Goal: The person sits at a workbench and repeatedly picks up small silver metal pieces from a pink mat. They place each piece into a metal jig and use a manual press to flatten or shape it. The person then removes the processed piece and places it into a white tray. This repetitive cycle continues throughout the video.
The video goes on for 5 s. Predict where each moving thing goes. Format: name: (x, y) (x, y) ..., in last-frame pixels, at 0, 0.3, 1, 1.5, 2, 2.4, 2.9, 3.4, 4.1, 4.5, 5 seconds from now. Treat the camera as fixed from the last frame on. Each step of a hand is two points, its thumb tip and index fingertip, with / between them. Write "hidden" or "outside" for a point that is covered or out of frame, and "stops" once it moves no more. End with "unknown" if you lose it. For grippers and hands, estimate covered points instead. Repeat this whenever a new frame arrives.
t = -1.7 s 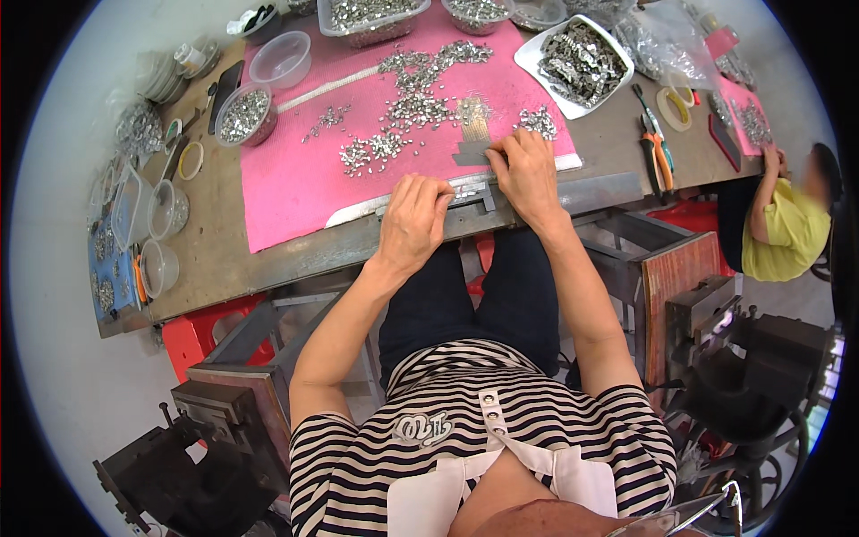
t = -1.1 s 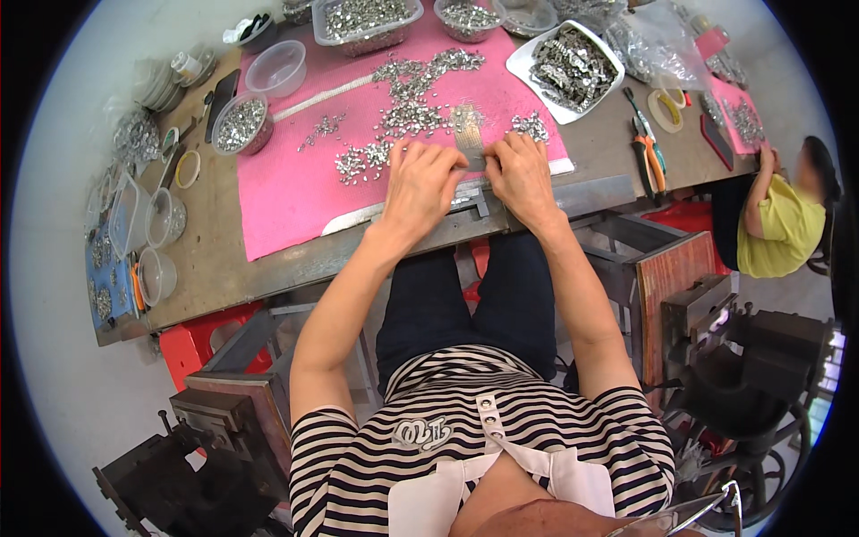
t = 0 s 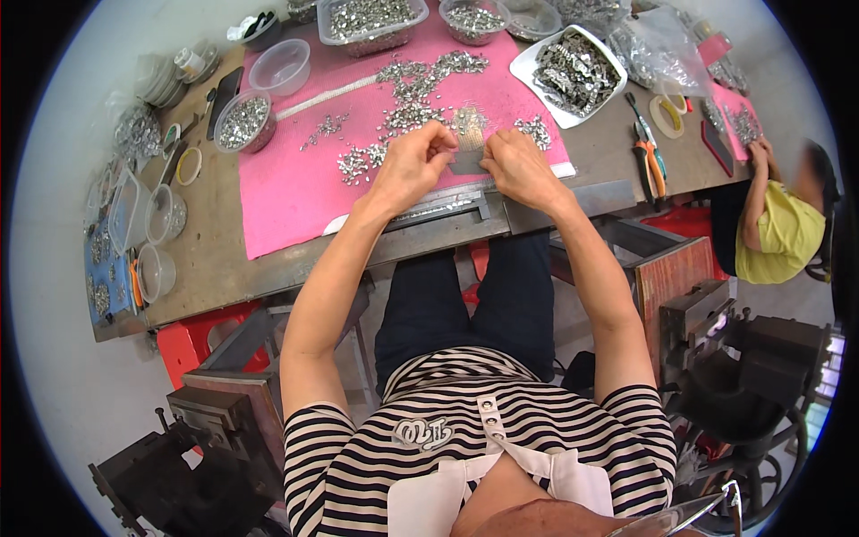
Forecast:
left hand: (448, 158)/(449, 147) (433, 184)/(428, 172) (446, 204)/(442, 193) (447, 210)/(457, 203) (445, 218)/(443, 191) (443, 217)/(437, 184) (445, 217)/(440, 184) (340, 128)/(334, 107) (330, 136)/(330, 130) (314, 132)/(315, 126) (390, 169)/(396, 162)
right hand: (483, 163)/(493, 155) (485, 168)/(486, 163) (511, 165)/(504, 156) (540, 155)/(533, 147) (467, 201)/(467, 196) (461, 200)/(463, 195) (462, 206)/(462, 198) (434, 161)/(426, 154) (352, 130)/(349, 125) (342, 133)/(347, 125) (440, 167)/(447, 161)

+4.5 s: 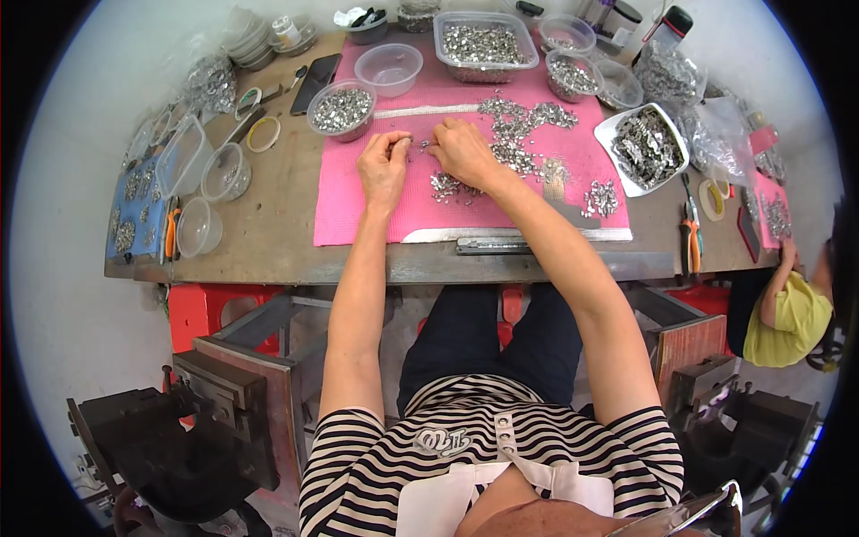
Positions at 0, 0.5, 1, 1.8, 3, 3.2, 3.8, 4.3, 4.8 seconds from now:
left hand: (405, 140)/(407, 135) (476, 196)/(483, 191) (472, 213)/(475, 204) (458, 212)/(453, 210) (418, 214)/(418, 209) (429, 215)/(428, 208) (431, 206)/(427, 204) (471, 237)/(469, 234) (474, 243)/(474, 237)
right hand: (430, 149)/(436, 142) (518, 206)/(525, 202) (525, 209)/(529, 204) (490, 242)/(494, 239) (507, 209)/(506, 204) (511, 202)/(511, 198) (519, 208)/(525, 204) (497, 244)/(502, 239) (496, 245)/(500, 240)

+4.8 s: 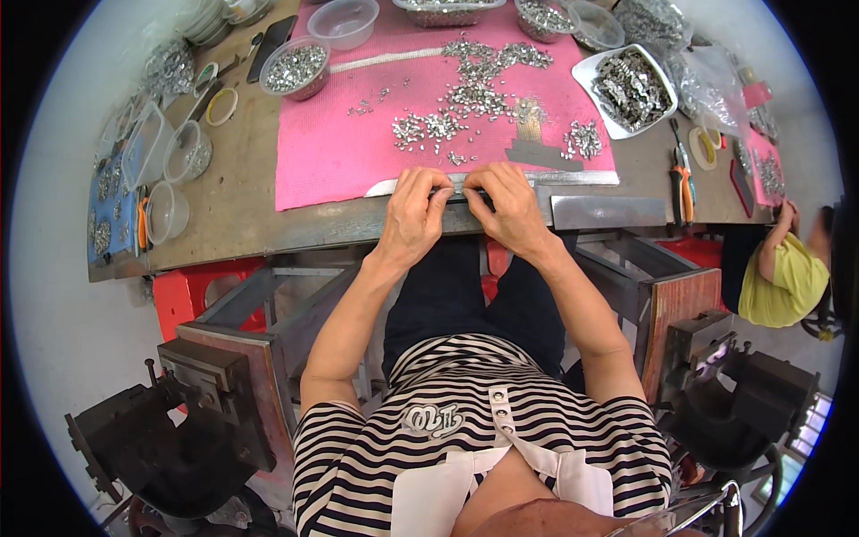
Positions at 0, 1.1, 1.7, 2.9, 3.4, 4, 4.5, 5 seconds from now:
left hand: (445, 192)/(444, 186) (452, 160)/(449, 148) (448, 153)/(442, 150) (425, 159)/(419, 158) (433, 162)/(432, 157) (424, 167)/(422, 164) (462, 182)/(460, 179) (470, 188)/(471, 182)
right hand: (469, 193)/(472, 187) (473, 157)/(478, 153) (472, 189)/(476, 185) (480, 166)/(486, 167) (480, 188)/(484, 186) (477, 194)/(480, 187) (471, 152)/(474, 147) (493, 188)/(493, 182)

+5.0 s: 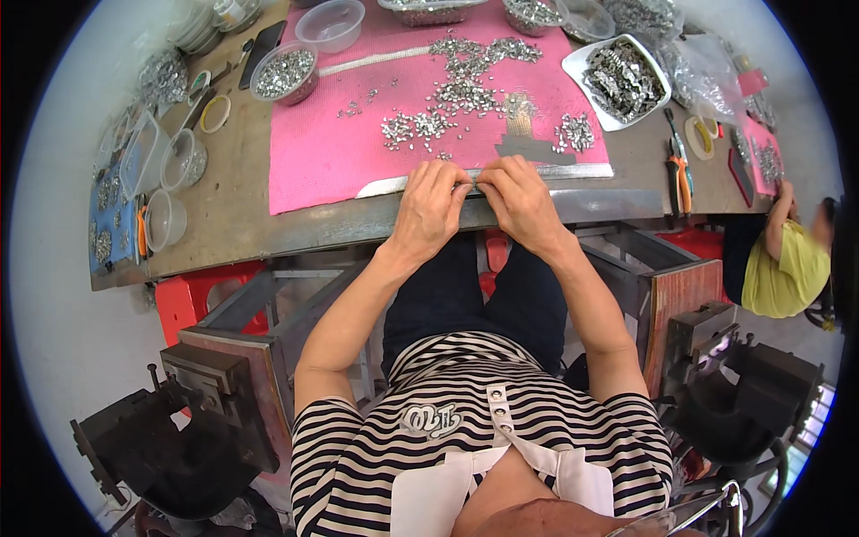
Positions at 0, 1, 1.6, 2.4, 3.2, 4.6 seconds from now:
dark steel jig base: (474, 189) (474, 189) (474, 189) (474, 189) (501, 189) (698, 342)
narrow steel jig cover plate: (446, 186) (446, 186) (446, 186) hidden (497, 180) (699, 340)
left hand: (462, 186)/(462, 179) (439, 160)/(434, 154) (436, 164)/(437, 160) (473, 183)/(472, 176) (471, 204)/(472, 177) (711, 326)/(716, 319)
right hand: (484, 185)/(484, 179) (465, 162)/(463, 154) (485, 158)/(488, 150) (488, 185)/(493, 180) (522, 198)/(525, 168) (689, 406)/(705, 414)

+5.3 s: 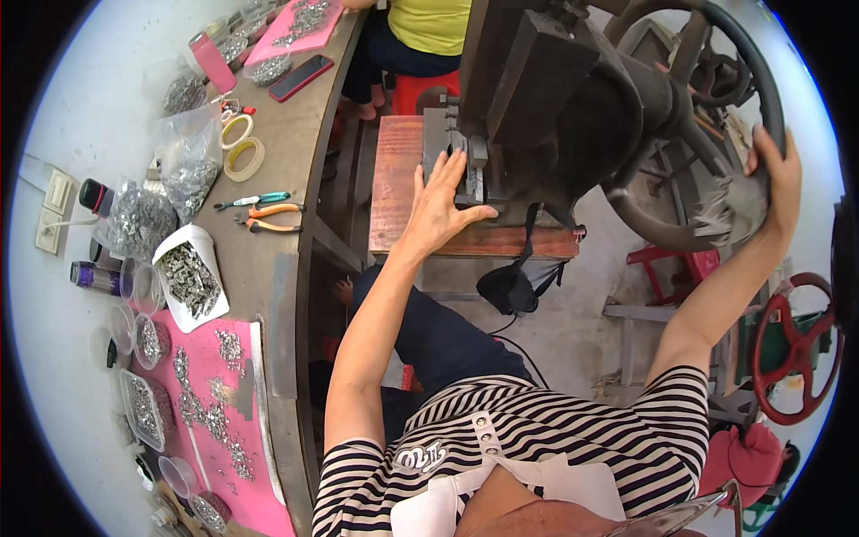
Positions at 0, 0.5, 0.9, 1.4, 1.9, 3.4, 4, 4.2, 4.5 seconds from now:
dark steel jig base: (478, 172) (477, 163) (471, 165) (469, 159) (475, 174) (266, 451) (256, 468) (250, 463) (250, 463)
narrow steel jig cover plate: (475, 169) (474, 160) (467, 163) (464, 157) (478, 169) (305, 468) (300, 481) stops
large black press handwheel: (682, 107) (680, 107) (677, 105) (683, 109) (675, 99) (630, 189) stops
left hand: (495, 218)/(460, 152) (496, 202)/(459, 143) (492, 206)/(456, 146) (445, 143)/(439, 117) (470, 187)/(464, 166) (293, 477)/(277, 480) (286, 438)/(250, 450) stops
right hand: (757, 121)/(755, 125) (734, 173)/(745, 176) (758, 116)/(762, 99) unknown

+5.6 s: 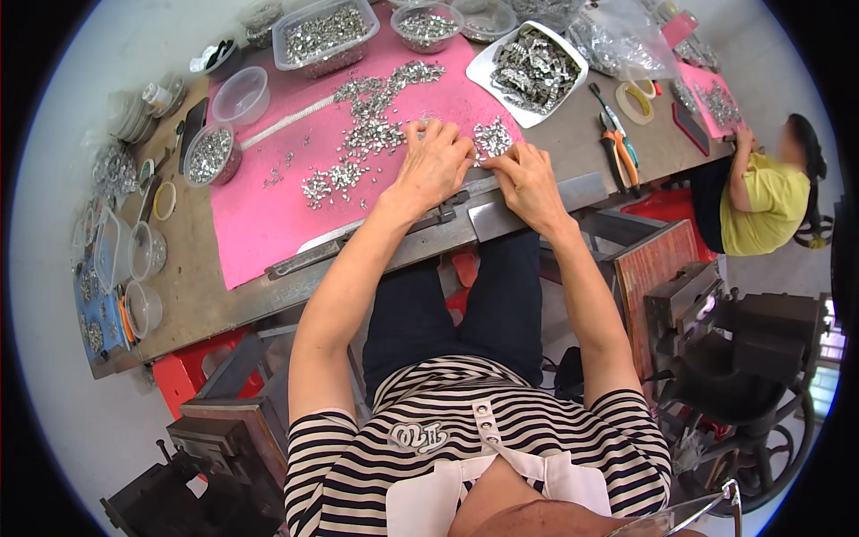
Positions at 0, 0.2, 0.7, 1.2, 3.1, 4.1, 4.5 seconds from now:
left hand: (467, 161)/(466, 154) (456, 163)/(456, 158) (419, 200)/(421, 196) (418, 208)/(416, 204) (414, 214)/(410, 208) (398, 211)/(394, 199) (393, 212)/(393, 201)
right hand: (498, 169)/(487, 161) (493, 168)/(481, 162) (488, 168)/(482, 160) (492, 172)/(488, 166) (434, 214)/(434, 206) (485, 174)/(484, 170) (483, 154)/(486, 149)

